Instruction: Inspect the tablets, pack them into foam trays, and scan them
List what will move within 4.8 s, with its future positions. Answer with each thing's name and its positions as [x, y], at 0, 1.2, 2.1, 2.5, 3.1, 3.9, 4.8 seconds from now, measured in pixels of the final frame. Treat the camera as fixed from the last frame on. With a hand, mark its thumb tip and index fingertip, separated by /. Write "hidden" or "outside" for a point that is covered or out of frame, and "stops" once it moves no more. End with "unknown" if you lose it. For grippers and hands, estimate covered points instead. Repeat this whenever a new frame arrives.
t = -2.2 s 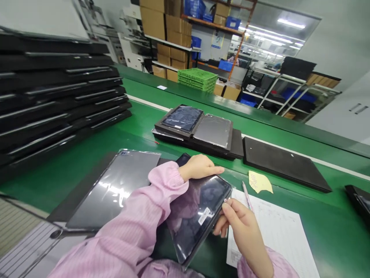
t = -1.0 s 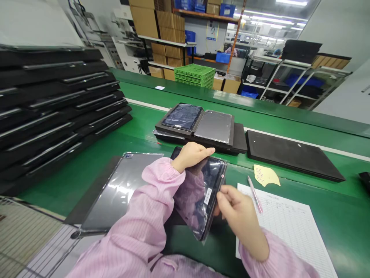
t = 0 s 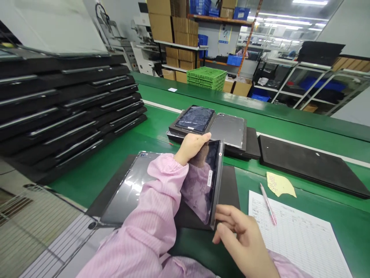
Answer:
black tablet with clear protective film and white label: [201, 179] [204, 191] [205, 198] [205, 203] [216, 210] [231, 228] [235, 225]
left hand: [209, 133]/[196, 145] [216, 141]/[201, 152] [223, 152]/[206, 160] [224, 156]/[206, 164] [252, 177]/[227, 181] [279, 199]/[244, 193] [260, 180]/[253, 161]
right hand: [215, 222]/[208, 215] [227, 181]/[224, 192] [237, 190]/[230, 189] [233, 198]/[235, 203] [260, 225]/[270, 228] [291, 254]/[294, 257] [277, 228]/[258, 221]

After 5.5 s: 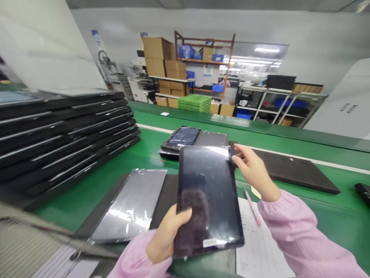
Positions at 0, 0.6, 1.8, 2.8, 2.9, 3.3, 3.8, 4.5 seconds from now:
black tablet with clear protective film and white label: [208, 198] [207, 185] [217, 190] [213, 197] [213, 198] [207, 195] [207, 186] [208, 186]
left hand: [196, 208]/[197, 204] [187, 191]/[200, 196] [197, 187]/[203, 197] [196, 198]/[203, 202] [196, 199]/[202, 203] [191, 196]/[196, 196] [186, 193]/[192, 192] [191, 190]/[193, 192]
right hand: [236, 158]/[234, 148] [209, 213]/[206, 220] [240, 192]/[240, 195] [234, 188]/[238, 190] [234, 188]/[238, 190] [246, 210]/[248, 183] [249, 227]/[246, 202] [227, 231]/[250, 198]

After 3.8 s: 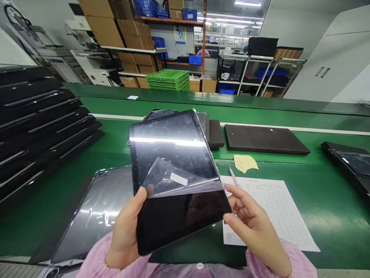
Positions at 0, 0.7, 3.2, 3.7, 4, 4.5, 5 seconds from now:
black tablet with clear protective film and white label: [176, 178] [178, 176] [194, 182] [190, 183] [187, 186] [186, 187] [175, 185]
right hand: [225, 212]/[221, 187] [204, 219]/[226, 180] [202, 219]/[186, 216] [209, 224]/[202, 228] [219, 198]/[226, 197] [222, 203]/[219, 205] [218, 210]/[211, 215]

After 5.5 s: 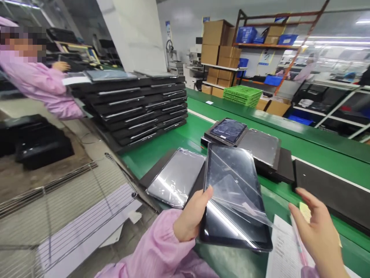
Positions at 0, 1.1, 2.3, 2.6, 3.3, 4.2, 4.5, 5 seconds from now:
black tablet with clear protective film and white label: [234, 195] [225, 210] hidden hidden [241, 211] [226, 191] [226, 191] [230, 191]
left hand: [213, 185]/[216, 199] [213, 210]/[214, 210] unknown
right hand: [293, 204]/[296, 192] [257, 225]/[258, 222] unknown

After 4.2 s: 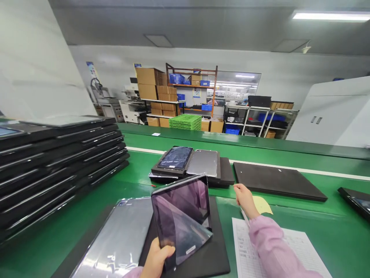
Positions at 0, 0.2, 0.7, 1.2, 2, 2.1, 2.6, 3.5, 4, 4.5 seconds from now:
black tablet with clear protective film and white label: [184, 222] [183, 222] [187, 219] [194, 238] [201, 244] [203, 241] [209, 247] [209, 251] [203, 249] [197, 222]
left hand: [172, 246]/[172, 242] [172, 247]/[171, 242] [172, 248]/[172, 241] [174, 255]/[170, 247] [180, 230]/[180, 226] [186, 228]/[190, 229] [197, 235]/[204, 240] [199, 236]/[204, 233] [194, 216]/[201, 217] [191, 207]/[197, 208]
right hand: [234, 188]/[232, 186] [236, 188]/[236, 177] [211, 248]/[208, 253] [212, 206]/[218, 191] [223, 208]/[215, 193] [218, 206]/[210, 186] [215, 212]/[207, 193] [217, 222]/[208, 192] [206, 208]/[208, 176] [204, 256]/[195, 215]

